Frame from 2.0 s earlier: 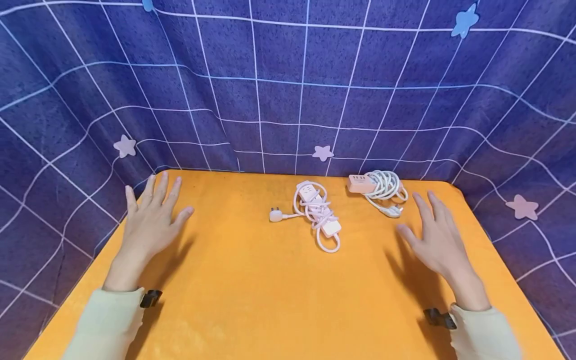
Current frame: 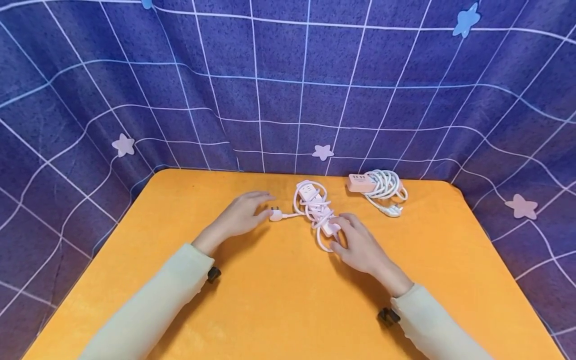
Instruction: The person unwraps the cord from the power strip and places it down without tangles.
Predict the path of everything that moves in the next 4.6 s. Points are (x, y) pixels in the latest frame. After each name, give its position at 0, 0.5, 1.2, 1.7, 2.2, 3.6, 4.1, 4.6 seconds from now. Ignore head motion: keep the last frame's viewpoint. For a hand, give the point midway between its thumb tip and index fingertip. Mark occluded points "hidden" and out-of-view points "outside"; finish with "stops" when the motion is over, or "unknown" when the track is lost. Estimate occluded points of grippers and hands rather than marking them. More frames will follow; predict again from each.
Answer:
pink power strip with pink cord: (320, 208) (319, 208) (320, 207) (320, 203) (318, 202) (317, 172) (317, 162) (315, 172)
left hand: (268, 204) (277, 209) (287, 216) (286, 221) (289, 223) (285, 209) (275, 198) (264, 191)
right hand: (324, 232) (323, 231) (325, 224) (329, 214) (326, 210) (335, 184) (344, 176) (342, 181)

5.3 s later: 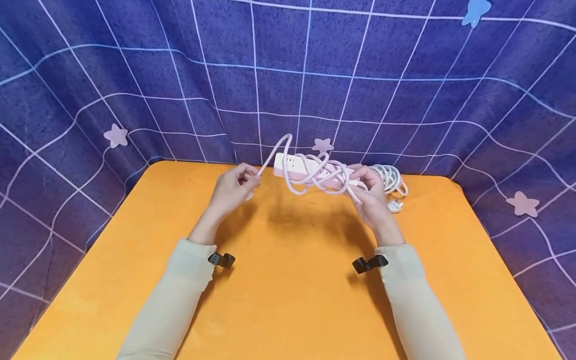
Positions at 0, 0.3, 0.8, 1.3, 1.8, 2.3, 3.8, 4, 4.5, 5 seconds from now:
left hand: (253, 179) (249, 173) (245, 169) (241, 163) (238, 158) (237, 156) (220, 210) (218, 214) (209, 219) (210, 223)

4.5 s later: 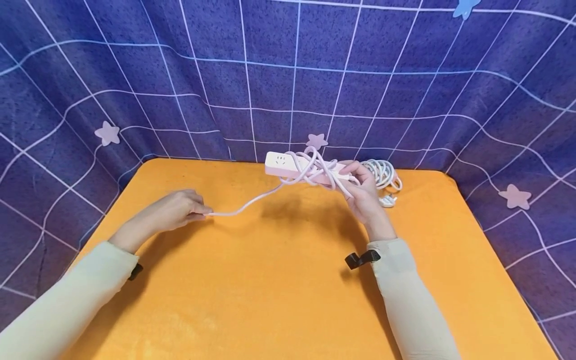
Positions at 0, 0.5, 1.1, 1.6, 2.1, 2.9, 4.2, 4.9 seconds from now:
left hand: (203, 217) (204, 220) (241, 190) (253, 188) (253, 187) (245, 168) (243, 143) (247, 154)

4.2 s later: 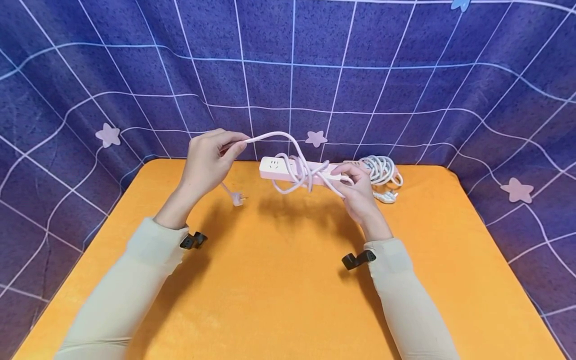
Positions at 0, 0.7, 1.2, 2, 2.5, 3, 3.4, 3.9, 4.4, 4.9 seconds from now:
pink power strip with pink cord: (301, 172) (304, 167) (304, 167) (311, 162) (310, 161) (308, 163) stops
left hand: (241, 142) (245, 153) (236, 157) (225, 189) (203, 173) (210, 205) (209, 225) (214, 240) (222, 214) (247, 190)

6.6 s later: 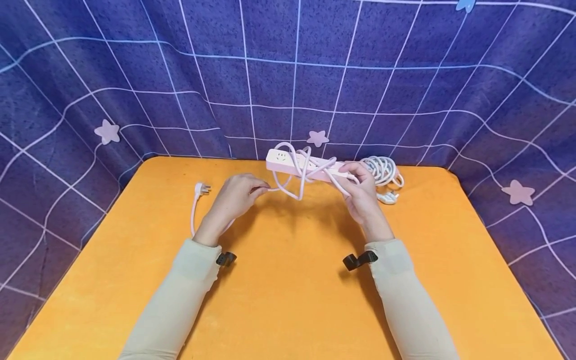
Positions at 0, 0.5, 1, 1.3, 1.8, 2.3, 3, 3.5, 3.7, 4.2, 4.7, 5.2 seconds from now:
left hand: (263, 190) (260, 185) (256, 178) (254, 174) (256, 160) (255, 141) (247, 129) (234, 132) (226, 135) (201, 152) (176, 169) (157, 183)

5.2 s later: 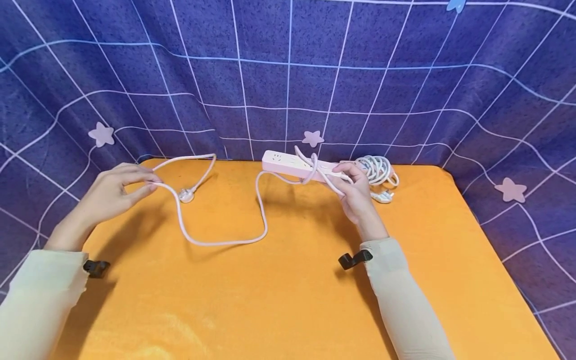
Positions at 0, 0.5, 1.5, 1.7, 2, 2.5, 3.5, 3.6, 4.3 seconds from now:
left hand: (151, 186) (144, 202) (150, 245) (151, 247) (160, 247) (166, 245) (223, 187) (227, 185) (258, 183)

